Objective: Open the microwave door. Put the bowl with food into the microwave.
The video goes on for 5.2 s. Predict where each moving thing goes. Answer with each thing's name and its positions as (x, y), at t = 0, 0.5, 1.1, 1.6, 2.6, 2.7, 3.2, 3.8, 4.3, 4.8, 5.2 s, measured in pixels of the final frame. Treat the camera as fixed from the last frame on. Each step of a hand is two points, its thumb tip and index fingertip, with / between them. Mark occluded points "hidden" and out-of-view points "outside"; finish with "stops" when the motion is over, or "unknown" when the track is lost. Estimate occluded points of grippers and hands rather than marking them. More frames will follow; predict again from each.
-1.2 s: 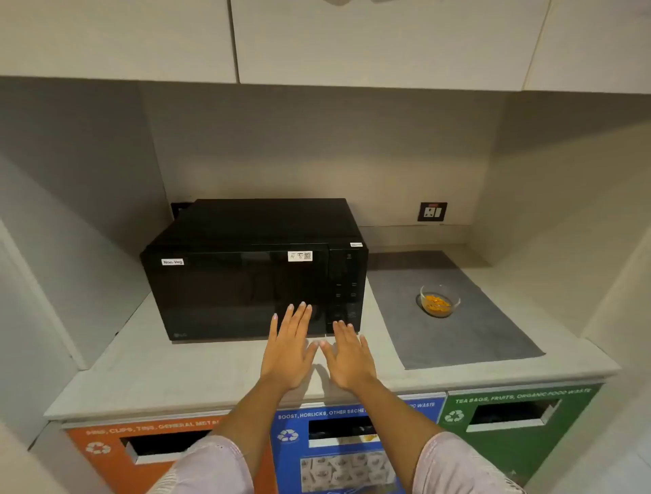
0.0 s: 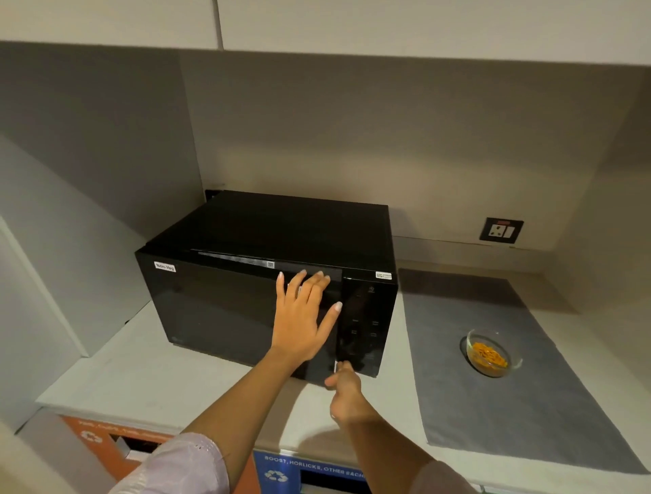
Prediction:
black microwave door: (242, 314) (204, 377) (78, 407) (74, 394) (70, 374) stops
glass bowl with orange food: (489, 354) (489, 354) (489, 354) (489, 354) (489, 354) (489, 354) (489, 354) (489, 352) (489, 353) (471, 363) (422, 387)
left hand: (336, 301)/(328, 280) (262, 292)/(256, 316) (74, 395)/(52, 313) (44, 384)/(39, 310) (301, 391)/(299, 356) (336, 392)/(332, 358) (464, 361)/(449, 337) (495, 364)/(473, 333) (492, 368)/(477, 343) (482, 386)/(465, 352) (427, 417)/(412, 377)
right hand: (329, 387)/(341, 363) (272, 367)/(263, 357) (80, 371)/(85, 333) (72, 375)/(73, 334) (324, 383)/(336, 355) (352, 382)/(364, 357) (473, 366)/(482, 349) (511, 362)/(529, 354) (507, 360)/(506, 355) (493, 375)/(487, 368) (445, 399)/(438, 389)

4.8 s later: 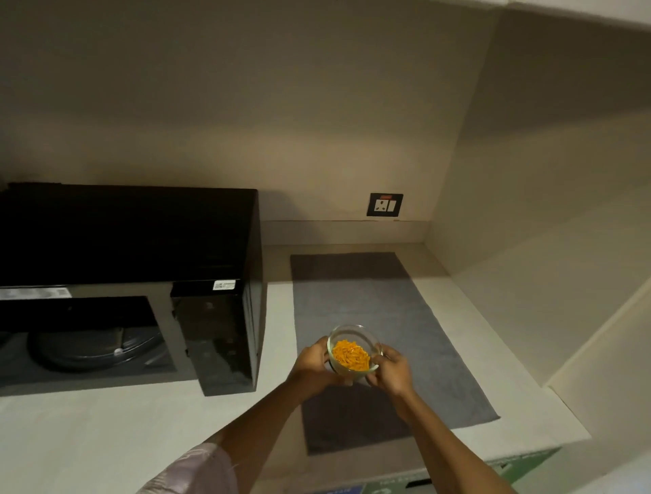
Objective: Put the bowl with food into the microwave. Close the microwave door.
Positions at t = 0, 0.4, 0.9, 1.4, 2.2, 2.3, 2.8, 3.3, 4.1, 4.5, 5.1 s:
glass bowl with orange food: (352, 352) (297, 396) (146, 481) (43, 442) (100, 311) (101, 310) (109, 302) (107, 304) (32, 326) stops
left hand: (356, 380)/(344, 344) (295, 436)/(283, 389) outside/(125, 466) outside/(13, 441) (92, 326)/(80, 312) (94, 325)/(81, 310) (98, 318)/(85, 302) (101, 321)/(87, 302) outside outside outside
right hand: (372, 360)/(366, 355) (321, 404)/(314, 394) (178, 486)/(166, 471) (77, 443)/(91, 409) (116, 303)/(129, 292) (116, 301)/(129, 291) (127, 296)/(131, 288) (127, 295)/(137, 286) outside outside outside

